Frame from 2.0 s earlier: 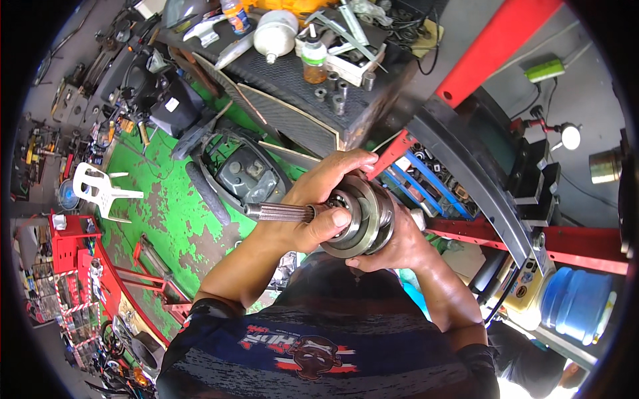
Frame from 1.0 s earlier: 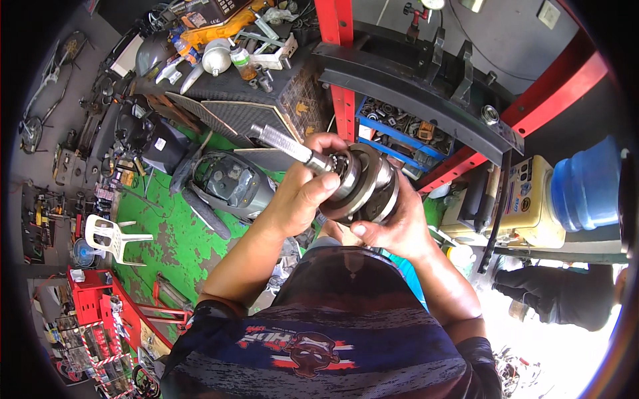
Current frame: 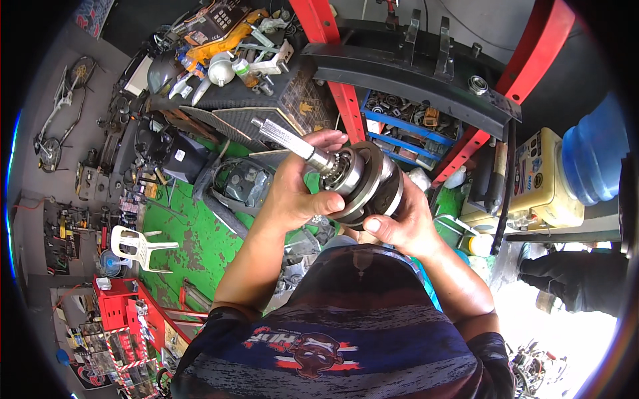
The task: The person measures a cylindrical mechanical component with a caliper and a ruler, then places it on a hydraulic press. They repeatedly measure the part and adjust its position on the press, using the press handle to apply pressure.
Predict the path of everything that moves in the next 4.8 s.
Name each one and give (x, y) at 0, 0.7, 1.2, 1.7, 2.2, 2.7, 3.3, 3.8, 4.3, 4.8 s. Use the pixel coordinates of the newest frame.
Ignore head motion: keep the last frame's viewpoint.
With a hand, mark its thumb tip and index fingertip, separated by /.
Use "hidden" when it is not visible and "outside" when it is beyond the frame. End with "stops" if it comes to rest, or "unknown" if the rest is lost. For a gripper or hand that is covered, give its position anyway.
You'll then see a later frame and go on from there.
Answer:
steel crankshaft with connecting rod: (364, 184) (361, 182) (341, 170) (321, 160) (314, 113) (308, 122) (322, 137) (323, 140) stops
left hand: (339, 210)/(332, 130) (340, 150)/(358, 141) (313, 133)/(343, 139) (291, 127)/(325, 130) (265, 101)/(307, 87) (284, 103)/(314, 95) (290, 111)/(325, 105) (290, 117)/(324, 108) stops
right hand: (364, 226)/(364, 164) (353, 229)/(380, 180) (333, 216)/(368, 153) (319, 206)/(351, 144) (325, 179)/(334, 156) (318, 125)/(319, 87) (336, 141)/(330, 83) (331, 141)/(327, 89) (334, 145)/(330, 90) (330, 143)/(328, 81)

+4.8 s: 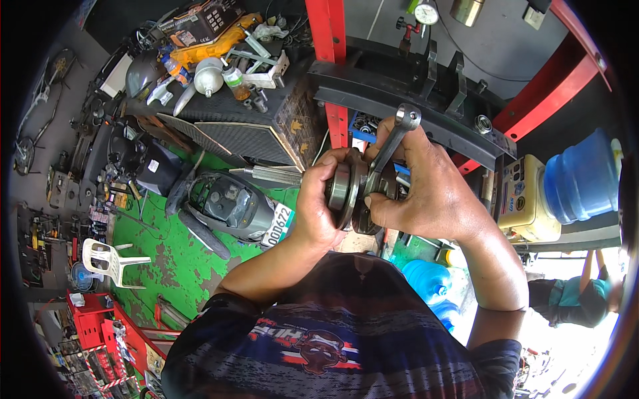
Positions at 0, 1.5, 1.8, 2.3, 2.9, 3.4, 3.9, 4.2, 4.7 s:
steel crankshaft with connecting rod: (359, 193) (354, 184) (350, 184) (347, 186) (275, 209) (231, 208) (219, 207) (226, 208) (218, 180)
silver try square ruler: (257, 47) (257, 47) (257, 47) (257, 47) (257, 47) (257, 47) (257, 47) (260, 45) (260, 13)
left hand: (317, 158)/(354, 152) (310, 154)/(349, 147) (303, 155)/(344, 146) (306, 158)/(345, 149) (246, 195)/(264, 187) (204, 205)/(217, 188) (198, 204)/(215, 191) (204, 205)/(222, 192) (194, 176)/(214, 160)
right hand: (376, 199)/(380, 130) (373, 190)/(373, 132) (369, 190)/(369, 130) (363, 190)/(360, 129) (311, 122)/(315, 108) (259, 61)/(264, 53) (261, 54)/(271, 48) (265, 61)/(279, 52) (258, 18)/(267, 12)

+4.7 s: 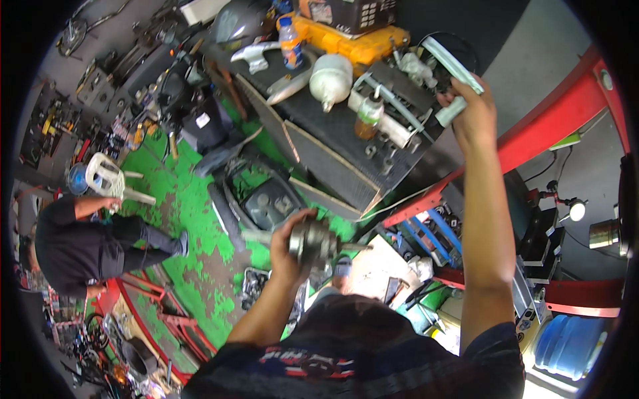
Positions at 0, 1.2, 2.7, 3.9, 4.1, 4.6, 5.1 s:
steel crankshaft with connecting rod: (313, 244) (488, 358) (524, 385) hidden hidden hidden hidden
silver try square ruler: (459, 74) (545, 348) hidden hidden hidden hidden hidden
left hand: (285, 225)/(313, 211) (484, 358)/(530, 284) (534, 383)/(556, 352) unknown
right hand: (456, 79)/(460, 73) (561, 357)/(574, 335) unknown

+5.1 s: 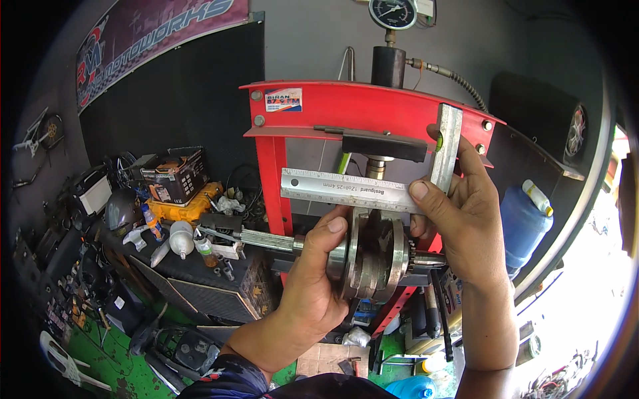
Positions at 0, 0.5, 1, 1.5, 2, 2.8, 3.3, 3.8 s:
steel crankshaft with connecting rod: (374, 253) (368, 259) (364, 259) (362, 260) (361, 261) (351, 256) (274, 270) (210, 303)
silver try square ruler: (383, 195) (377, 198) (378, 202) (377, 200) (374, 200) (360, 192) (269, 196) (181, 233)
left hand: (334, 217)/(372, 203) (326, 221)/(365, 204) (321, 223)/(360, 209) (321, 220)/(363, 209) (318, 220)/(362, 212) (306, 216)/(348, 208) (209, 237)/(256, 218) (140, 285)/(177, 252)
right hand: (415, 184)/(428, 139) (410, 189)/(424, 141) (411, 191)/(426, 145) (409, 189)/(426, 137) (408, 189)/(422, 136) (393, 184)/(408, 131) (299, 183)/(314, 120) (202, 219)/(210, 142)

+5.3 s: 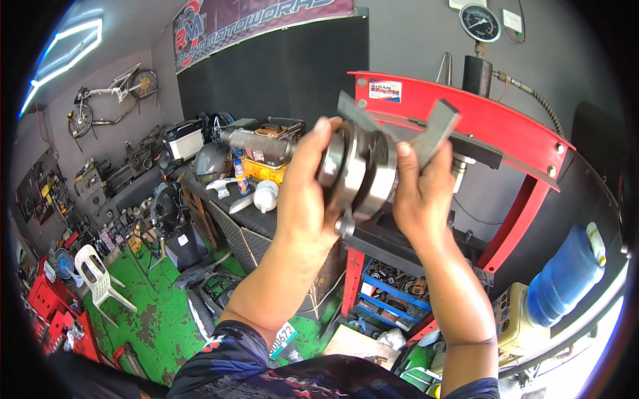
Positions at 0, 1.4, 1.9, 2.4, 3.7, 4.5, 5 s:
steel crankshaft with connecting rod: (359, 172) (355, 186) (362, 189) (359, 189) (352, 182) (307, 254) (293, 289)
silver try square ruler: (399, 143) (387, 123) (392, 130) (389, 132) (376, 126) (393, 222) (296, 286)
left hand: (310, 125)/(343, 121) (298, 145)/(353, 151) (306, 146)/(357, 153) (305, 148)/(355, 155) (305, 141)/(349, 150) (276, 224)/(325, 209) (269, 271)/(301, 263)
right hand: (402, 140)/(414, 139) (396, 108)/(407, 94) (403, 114)/(410, 96) (401, 117)/(408, 102) (390, 112)/(396, 98) (419, 227)/(423, 215) (379, 252)/(390, 247)

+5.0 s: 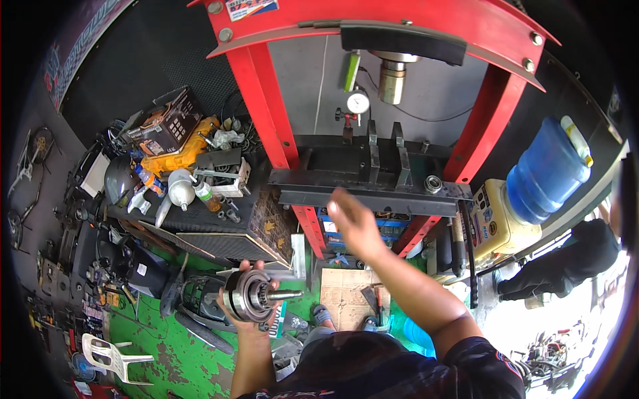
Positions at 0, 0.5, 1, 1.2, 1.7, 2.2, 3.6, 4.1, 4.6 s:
steel crankshaft with connecting rod: (251, 296) (222, 311) (212, 301) (214, 295) (219, 300) (221, 289) (221, 347) (216, 338) (224, 309)
dial indicator on magnetic stand: (357, 103) (370, 105) (378, 110) (373, 99) (374, 96) (361, 98) (324, 90) stops
dark flat steel plate: (220, 159) (220, 159) (220, 159) (220, 159) (220, 159) (220, 159) (212, 161) (216, 141) (279, 208)
left hand: (216, 291)/(244, 261) (193, 304)/(211, 282) (188, 297)/(206, 276) (189, 289)/(208, 270) (192, 292)/(211, 272) (193, 282)/(212, 263) (195, 352)/(206, 329) (190, 342)/(204, 320) (197, 304)/(215, 284)
right hand: (327, 208)/(338, 192) (347, 121)/(357, 121) (353, 123)/(359, 127) (351, 122)/(357, 126) (349, 118)/(352, 123) (336, 121)/(339, 125) (230, 171)/(228, 149) (221, 157)/(233, 135) (316, 225)/(300, 185)

